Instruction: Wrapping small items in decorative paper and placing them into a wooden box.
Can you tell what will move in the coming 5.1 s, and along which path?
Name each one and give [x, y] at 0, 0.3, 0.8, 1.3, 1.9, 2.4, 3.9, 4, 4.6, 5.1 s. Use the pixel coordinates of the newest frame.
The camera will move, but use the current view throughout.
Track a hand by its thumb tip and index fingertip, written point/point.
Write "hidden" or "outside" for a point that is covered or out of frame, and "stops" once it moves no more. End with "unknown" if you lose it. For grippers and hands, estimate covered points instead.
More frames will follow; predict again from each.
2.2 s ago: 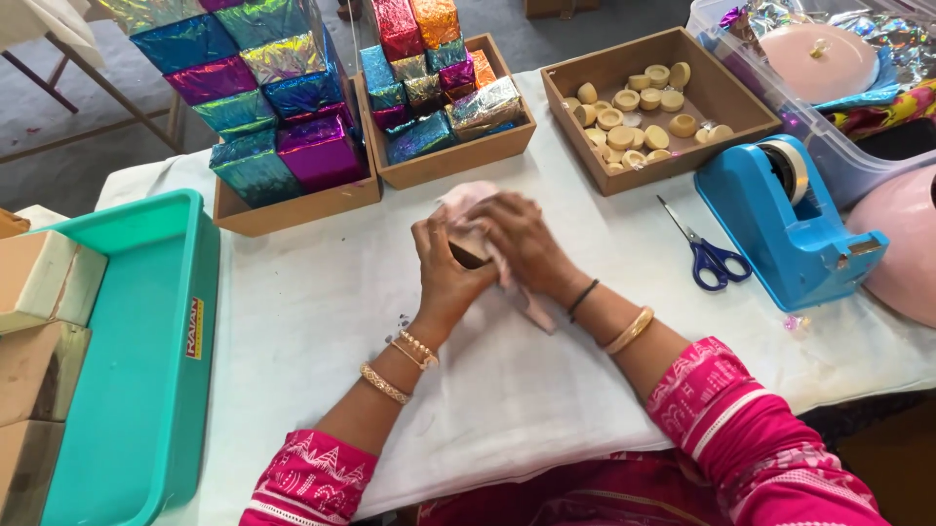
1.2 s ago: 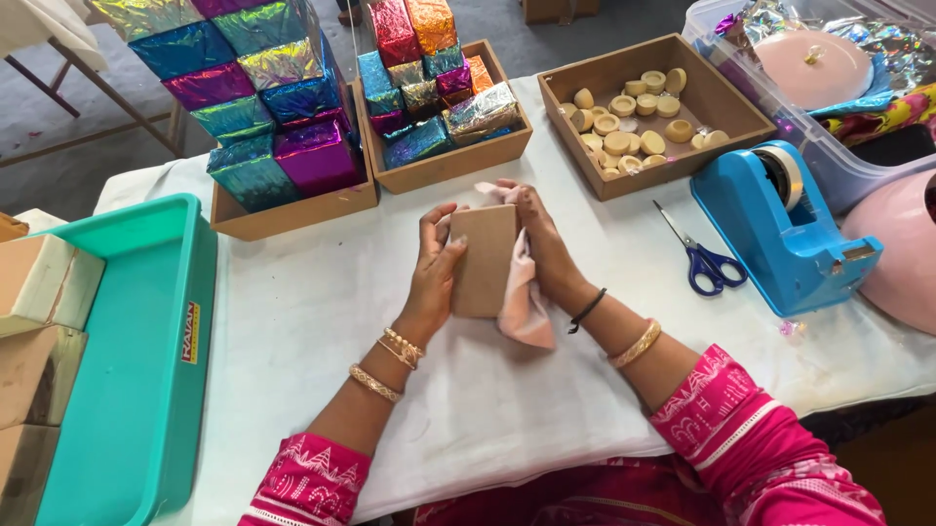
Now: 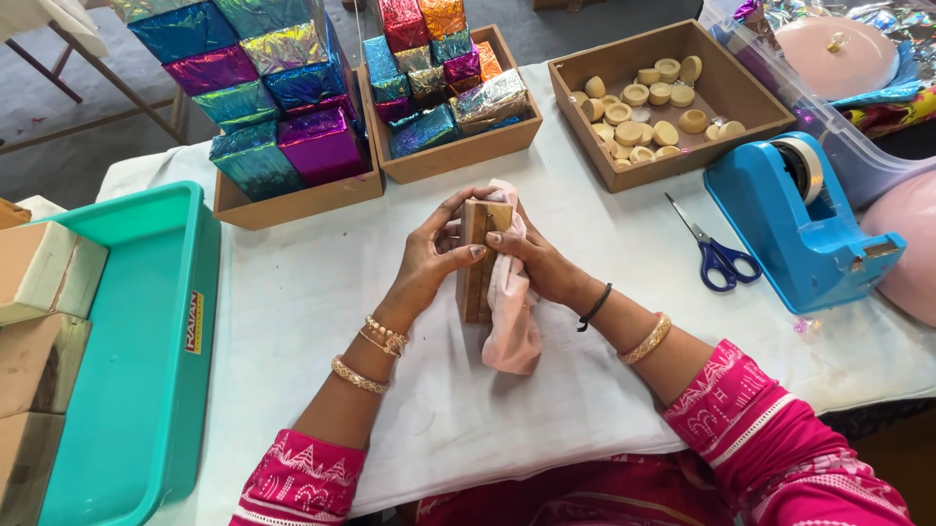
small hinged wooden box: [480, 260] [500, 252] [503, 270] [498, 235] [508, 235] [496, 246] [503, 248] [509, 245] [490, 226] [494, 215]
pale pink cloth: [509, 300] [556, 281] [549, 284] [561, 278] [567, 286] [573, 297] [505, 253] [492, 263] [603, 215] [617, 222]
left hand: [481, 252]/[475, 189] [498, 301]/[476, 187] [504, 299]/[493, 227] [467, 222]/[465, 217] [505, 278]/[475, 203] [462, 228]/[466, 216] [471, 215]/[483, 201] [469, 216]/[481, 201] [442, 205]/[445, 198] [511, 257]/[510, 235]
right hand: [495, 235]/[482, 193] [515, 208]/[479, 224] [502, 246]/[486, 232] [531, 252]/[512, 189] [539, 265]/[517, 193] [540, 279]/[511, 197] [532, 267]/[509, 256] [516, 281]/[496, 271] [629, 222]/[626, 205] [629, 204]/[652, 188]

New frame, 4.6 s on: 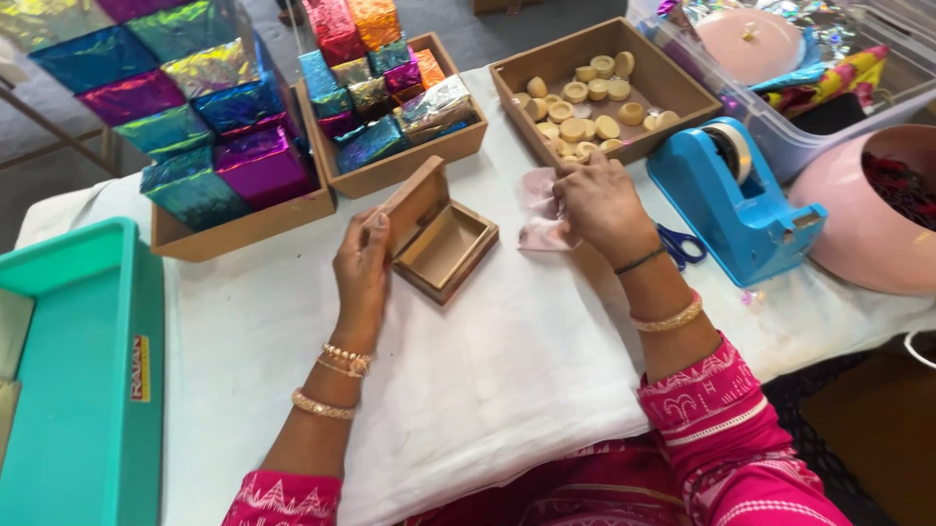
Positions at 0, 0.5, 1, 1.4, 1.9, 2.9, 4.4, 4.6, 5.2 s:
pale pink cloth: [546, 215] [562, 220] [603, 203] stops
yellow floral fabric pouch: [834, 80] [834, 80] [834, 80] [766, 107] [787, 94] [804, 72] hidden outside [556, 249]
left hand: [384, 220]/[388, 213] [460, 266]/[455, 244] [483, 304]/[494, 287] [477, 302]/[489, 284] [480, 303]/[492, 283] [478, 303]/[489, 286] [482, 302]/[494, 283] [485, 295]/[499, 273] [530, 329]/[531, 299]
right hand: [571, 220]/[566, 203] [569, 202]/[589, 185] [772, 89]/[789, 83] [766, 92]/[814, 56] [792, 69]/[799, 43] [847, 36]/[846, 21] unknown

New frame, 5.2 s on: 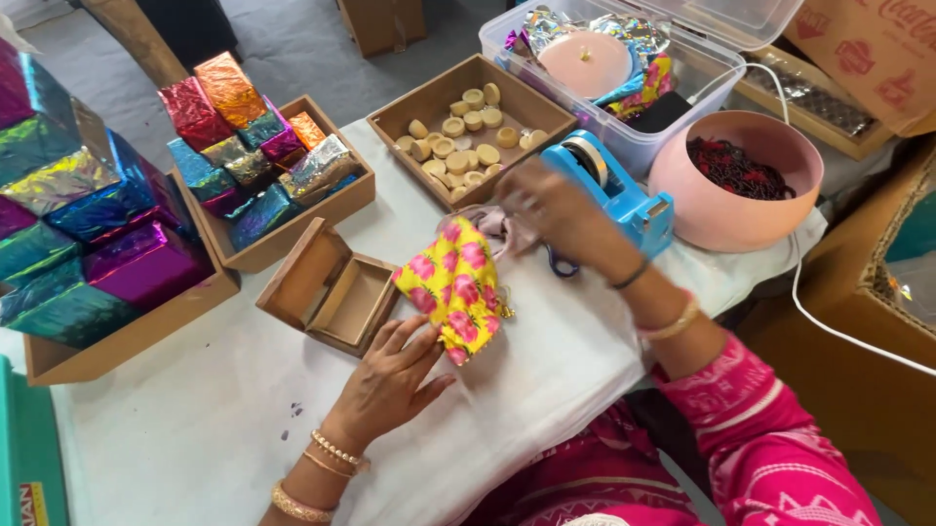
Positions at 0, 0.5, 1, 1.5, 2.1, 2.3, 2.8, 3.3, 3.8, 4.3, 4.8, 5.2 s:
yellow floral fabric pouch: [455, 288] [456, 297] [472, 298] [477, 271] [460, 304] [460, 314] [467, 323] [466, 331] [458, 331] [454, 330] [453, 329] [442, 337]
dark bead string with red tassel: hidden hidden [705, 141] [748, 99] [493, 240] [496, 252] [523, 268] [529, 268] [531, 295] [505, 291] [451, 292] [445, 297]
left hand: [447, 372]/[442, 342] [434, 349]/[450, 317] [497, 325]/[488, 316] [463, 313]/[482, 274] [434, 304]/[438, 288] [436, 310]/[455, 262] [448, 306]/[444, 286] [451, 310]/[466, 289] [458, 317]/[472, 300] [442, 312]/[443, 295] [459, 315]/[455, 263] [458, 312]/[450, 266]
right hand: [505, 208]/[505, 198] [702, 177]/[685, 158] [704, 122]/[719, 122] [823, 45]/[804, 56] [535, 114]/[525, 133] [506, 193]/[511, 197] [547, 269]/[540, 254] [545, 257]/[542, 251] [489, 286]/[480, 266] [466, 271]/[469, 261] [434, 223]/[423, 229] [447, 276]/[437, 268]

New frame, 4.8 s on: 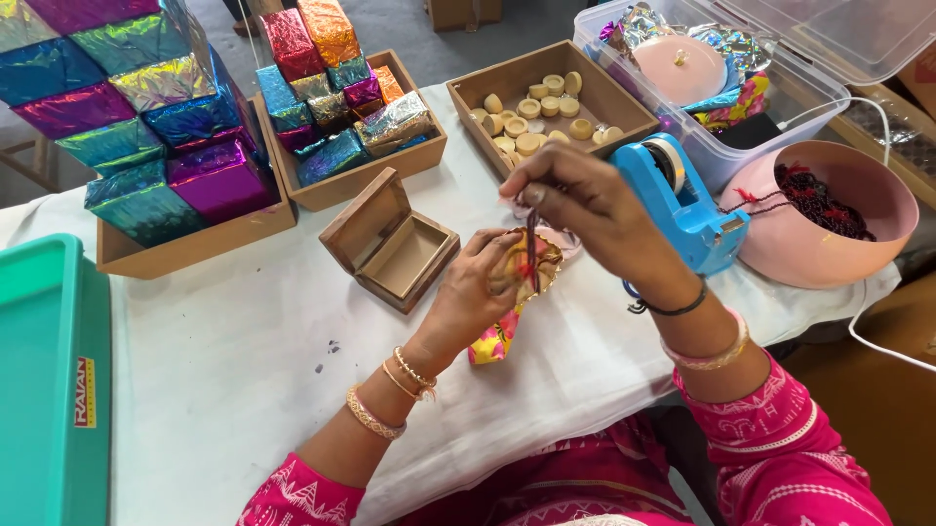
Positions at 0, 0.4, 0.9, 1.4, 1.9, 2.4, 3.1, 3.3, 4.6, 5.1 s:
yellow floral fabric pouch: [509, 300] [501, 303] [494, 269] [467, 246] [435, 237] [420, 220] [411, 222] [400, 225] [405, 240] [398, 256]
dark bead string with red tassel: [531, 256] [517, 263] [510, 253] hidden hidden hidden hidden hidden hidden hidden
left hand: [517, 288]/[524, 236] [517, 284]/[519, 238] [493, 272]/[507, 214] [439, 239]/[460, 192] [413, 215]/[406, 174] [379, 201]/[369, 173] [359, 208]/[355, 195] [367, 204]/[367, 192] [392, 258]/[386, 240] [379, 259]/[369, 238]
right hand: [531, 185]/[516, 189] [523, 243]/[514, 233] [539, 287]/[528, 241] [517, 213]/[501, 193] [466, 215]/[451, 200] [434, 209]/[419, 188] [430, 189]/[412, 160] [415, 184]/[397, 163] [405, 230]/[383, 200] [412, 248]/[385, 221]

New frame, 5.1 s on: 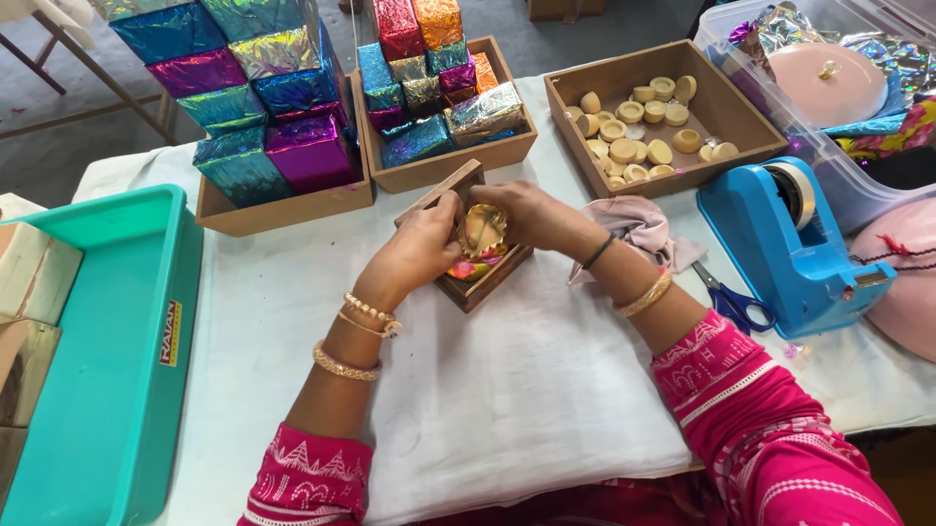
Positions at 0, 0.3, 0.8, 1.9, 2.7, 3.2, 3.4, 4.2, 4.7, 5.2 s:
left hand: [461, 243]/[453, 220] [475, 236]/[475, 225] [465, 252]/[464, 246] [474, 259]/[465, 228] [474, 253]/[466, 227] [482, 256]/[471, 216] [481, 262]/[466, 223] [469, 263]/[471, 248] [458, 265]/[467, 249] [462, 281]/[452, 277]
right hand: [495, 236]/[472, 205] [488, 243]/[471, 222] [507, 250]/[481, 216] [491, 231]/[487, 222] [488, 230]/[485, 216] [496, 224]/[493, 220] [503, 232]/[486, 218] [493, 231]/[485, 223] [491, 244]/[473, 228] [485, 260]/[466, 232]

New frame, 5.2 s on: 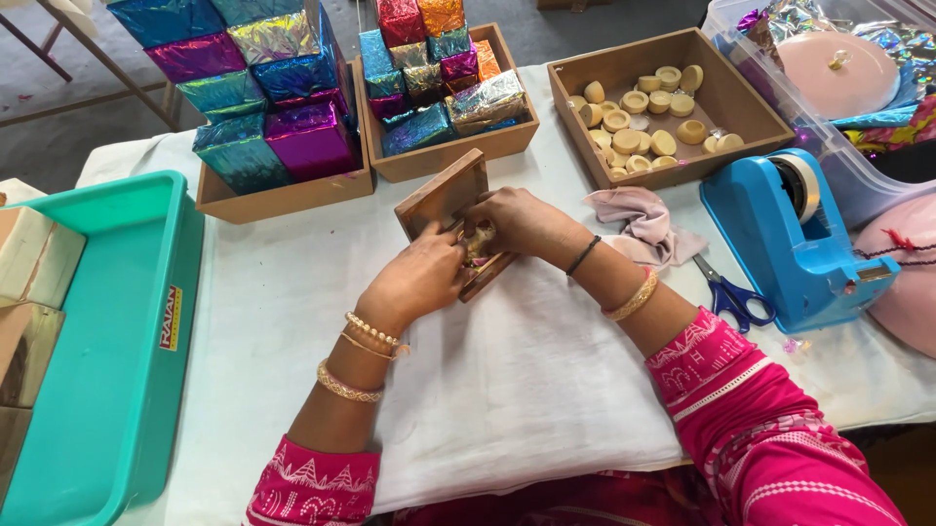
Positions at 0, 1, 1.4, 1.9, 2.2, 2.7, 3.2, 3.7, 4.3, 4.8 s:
small hinged wooden box: [459, 225] [461, 229] [480, 232] [480, 228] [481, 229] [492, 226] [491, 226] [486, 228] [482, 233] [488, 236]
yellow floral fabric pouch: [477, 244] [467, 251] [486, 247] [487, 249] [485, 263] [485, 259] [485, 263] hidden hidden hidden
left hand: [462, 275]/[452, 271] [451, 220]/[418, 174] [494, 264]/[457, 218] [498, 263]/[462, 222] [466, 250]/[459, 222] [505, 258]/[470, 224] [499, 272]/[477, 224] [497, 268]/[474, 213] [493, 274]/[486, 218] [489, 294]/[491, 221]
right hand: [486, 254]/[467, 226] [488, 253]/[467, 229] [503, 241]/[484, 232] [512, 269]/[484, 240] [498, 285]/[480, 251] [509, 270]/[493, 250] [502, 275]/[487, 260] [503, 274]/[492, 263] [499, 266]/[509, 255] [517, 258]/[512, 233]

